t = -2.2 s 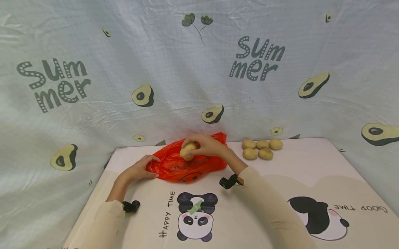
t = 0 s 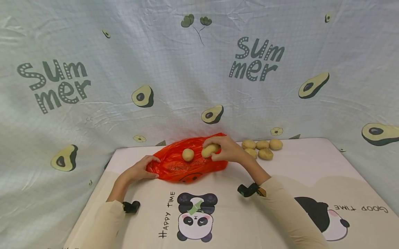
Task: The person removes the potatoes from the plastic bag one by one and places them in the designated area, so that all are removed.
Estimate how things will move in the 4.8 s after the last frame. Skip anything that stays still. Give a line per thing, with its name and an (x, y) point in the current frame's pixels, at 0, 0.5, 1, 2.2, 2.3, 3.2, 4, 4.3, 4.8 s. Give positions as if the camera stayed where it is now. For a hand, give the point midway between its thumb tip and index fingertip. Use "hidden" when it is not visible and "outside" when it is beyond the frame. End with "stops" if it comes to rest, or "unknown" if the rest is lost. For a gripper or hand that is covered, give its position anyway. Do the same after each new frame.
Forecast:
long yellow potato: (210, 150) (213, 146) (217, 147) (233, 146) (239, 145) (276, 144) (283, 144) (284, 145) (287, 146)
right hand: (206, 152) (208, 148) (212, 148) (227, 147) (232, 146) (269, 143) (277, 142) (278, 142) (280, 145)

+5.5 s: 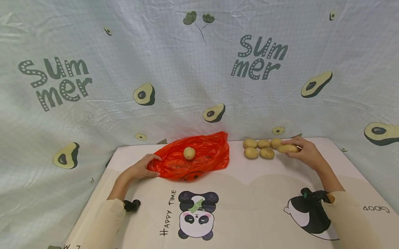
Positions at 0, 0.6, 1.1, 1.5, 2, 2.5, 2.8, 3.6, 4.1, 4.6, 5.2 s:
right hand: (281, 148) (282, 152) (280, 153) (281, 155) (278, 153) (278, 152) (273, 145) (238, 152) (225, 156) (211, 156) (200, 153)

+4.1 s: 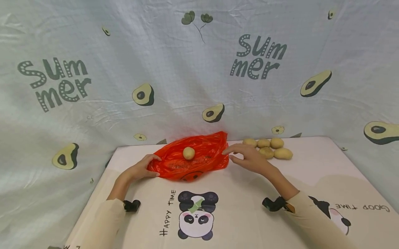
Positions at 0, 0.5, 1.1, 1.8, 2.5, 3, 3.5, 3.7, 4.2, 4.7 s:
right hand: (224, 156) (210, 155) (199, 153) (190, 158) (184, 156) stops

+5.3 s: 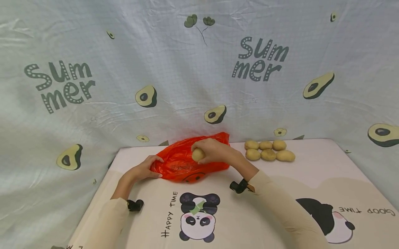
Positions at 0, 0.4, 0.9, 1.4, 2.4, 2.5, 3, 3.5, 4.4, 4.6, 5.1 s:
oval yellow potato: (198, 154) (201, 158) (204, 160) (210, 158) (223, 159) (224, 159) (230, 160) (233, 160) (237, 160) stops
right hand: (193, 158) (196, 162) (196, 163) (202, 161) (215, 162) (216, 162) (222, 162) (226, 163) (229, 163) stops

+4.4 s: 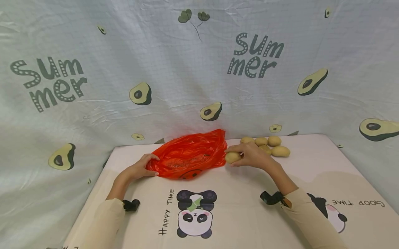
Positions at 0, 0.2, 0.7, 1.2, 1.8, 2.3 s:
oval yellow potato: (233, 158) (234, 158) (233, 159) (236, 158) (242, 158) (248, 160)
right hand: (226, 160) (227, 160) (226, 161) (229, 161) (236, 160) (240, 161)

